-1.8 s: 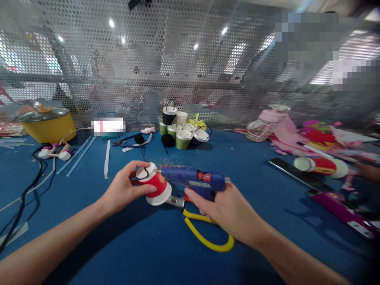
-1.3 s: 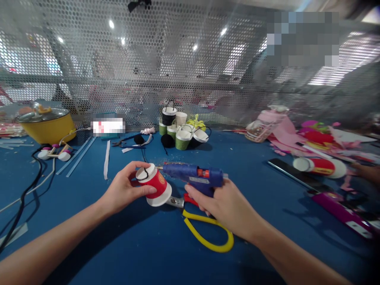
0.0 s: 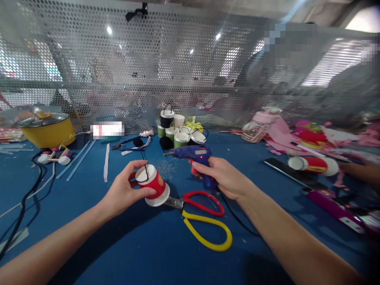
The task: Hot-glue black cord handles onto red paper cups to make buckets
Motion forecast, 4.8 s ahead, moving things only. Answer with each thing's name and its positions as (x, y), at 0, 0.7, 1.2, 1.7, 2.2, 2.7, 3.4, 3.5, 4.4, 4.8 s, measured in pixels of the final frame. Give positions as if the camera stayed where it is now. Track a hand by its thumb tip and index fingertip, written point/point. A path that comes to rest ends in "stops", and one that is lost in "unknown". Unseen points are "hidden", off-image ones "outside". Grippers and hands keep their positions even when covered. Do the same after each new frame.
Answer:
red paper cup: (153, 185) (149, 185) (148, 183) (150, 187) (149, 186) (149, 185) (150, 186) (151, 187) (157, 194) (156, 192)
blue hot glue gun: (195, 155) hidden hidden hidden hidden hidden hidden hidden hidden (191, 173)
black cord handle: (147, 172) (150, 172) (149, 175) (152, 169) (154, 168) (154, 168) (155, 168) (156, 169) (158, 174) (157, 173)
left hand: (155, 189)/(147, 166) (153, 192)/(148, 158) (149, 191)/(152, 157) (152, 185)/(142, 153) (151, 184)/(143, 155) (151, 181)/(140, 154) (152, 183)/(142, 156) (152, 185)/(143, 156) (156, 191)/(150, 161) (155, 191)/(150, 160)
right hand: (190, 163)/(194, 169) (149, 155)/(156, 170) (147, 147)/(145, 162) (156, 159)/(161, 159) (159, 157)/(165, 160) (161, 158)/(166, 161) (160, 158)/(166, 161) (160, 158)/(165, 161) (158, 161)/(162, 166) (156, 163)/(161, 170)

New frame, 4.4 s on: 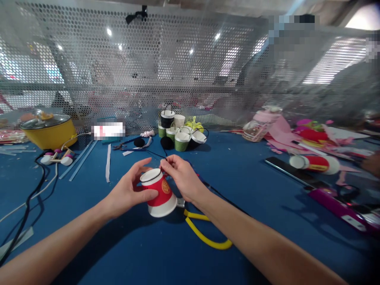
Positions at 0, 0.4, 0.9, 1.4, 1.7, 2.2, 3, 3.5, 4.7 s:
red paper cup: (159, 192) (158, 191) (158, 189) (157, 192) (157, 193) (160, 195) (172, 223) (175, 216) (162, 210)
blue hot glue gun: hidden (192, 171) (192, 171) (192, 171) (192, 171) (192, 171) (192, 171) (186, 171) (200, 198)
black cord handle: (159, 173) (158, 172) (158, 176) (156, 178) (155, 179) (156, 177) (152, 174) (153, 182) (140, 183)
left hand: (157, 190)/(152, 160) (157, 189)/(151, 159) (156, 193)/(151, 160) (158, 192)/(154, 161) (155, 186)/(152, 162) (155, 187)/(152, 164) (165, 211)/(168, 182) (167, 205)/(160, 156) (152, 199)/(143, 166)
right hand: (159, 160)/(163, 165) (157, 162)/(162, 169) (161, 165)/(163, 172) (160, 168)/(162, 172) (159, 170)/(161, 173) (158, 165)/(159, 171) (135, 119)/(130, 117) (184, 160)/(182, 156) (188, 208)/(192, 212)

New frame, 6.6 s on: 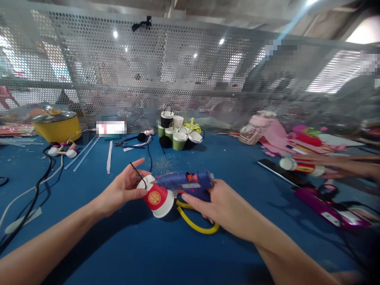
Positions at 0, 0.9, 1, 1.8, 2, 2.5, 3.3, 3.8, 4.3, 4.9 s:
red paper cup: (156, 196) (156, 197) (156, 197) (157, 197) (157, 198) (156, 198) (158, 208) (159, 210) stops
blue hot glue gun: (188, 182) (188, 178) (188, 178) (189, 180) (187, 177) (187, 156) (180, 165) stops
black cord handle: (140, 174) (139, 176) (139, 176) (139, 175) (140, 175) (139, 175) (144, 175) (158, 184) (158, 185) (161, 185)
left hand: (148, 190)/(144, 160) (148, 191)/(146, 161) (148, 192)/(146, 161) (149, 191)/(146, 161) (148, 192)/(145, 160) (148, 191)/(145, 158) (149, 198)/(147, 158) (150, 200)/(150, 162) (149, 205)/(153, 163) (147, 202)/(151, 160)
right hand: (183, 191)/(185, 199) (182, 189)/(193, 201) (182, 189)/(193, 202) (182, 191)/(191, 203) (181, 187)/(196, 202) (185, 160)/(190, 168) (140, 180)/(145, 186) (159, 177)/(163, 180) (157, 180)/(161, 181) (163, 179)/(167, 181)

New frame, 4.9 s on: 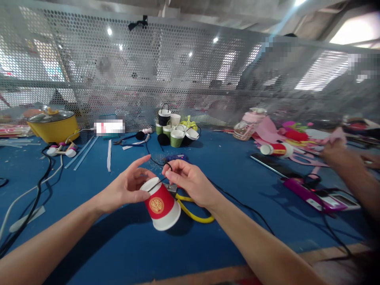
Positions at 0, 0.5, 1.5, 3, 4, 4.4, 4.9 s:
red paper cup: (161, 204) (160, 205) (152, 202) (153, 198) (151, 191) stops
left hand: (150, 195)/(152, 157) (152, 195)/(154, 158) (154, 194)/(153, 163) (157, 192)/(157, 174) (152, 187)/(148, 172) (149, 186)/(151, 178) (149, 187)/(151, 180)

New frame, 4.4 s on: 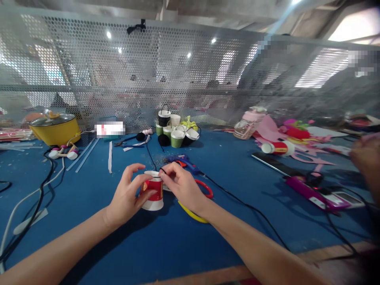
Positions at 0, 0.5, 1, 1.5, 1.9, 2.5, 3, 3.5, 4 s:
left hand: (150, 186)/(152, 179) (150, 187)/(152, 180) (151, 187)/(155, 179) (151, 188)/(155, 181) (152, 189)/(156, 179) (139, 166)/(140, 170) (150, 182)/(150, 175) (148, 179)/(151, 177) (148, 180)/(151, 178)

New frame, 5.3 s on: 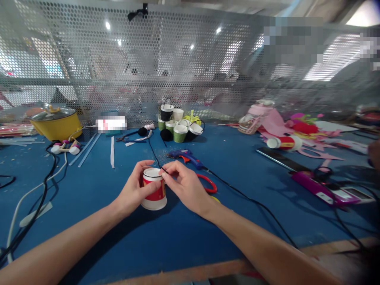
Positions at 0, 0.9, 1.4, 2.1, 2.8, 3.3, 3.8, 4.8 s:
red paper cup: (153, 189) (153, 190) (153, 190) (153, 191) (152, 190) (150, 193) (166, 195) (159, 190)
black cord handle: (160, 174) (158, 176) (158, 176) (159, 176) (159, 175) (157, 178) (169, 181) (159, 177)
left hand: (160, 181)/(153, 164) (157, 176)/(153, 166) (155, 176)/(152, 165) (155, 177)/(152, 166) (159, 180)/(156, 170) (151, 182)/(156, 166) (159, 197)/(166, 166) (151, 186)/(150, 166)
right hand: (163, 173)/(167, 177) (162, 174)/(166, 179) (162, 175)/(166, 180) (162, 174)/(166, 179) (161, 174)/(166, 180) (166, 167)/(161, 161) (181, 159)/(178, 154) (184, 173)/(183, 177)

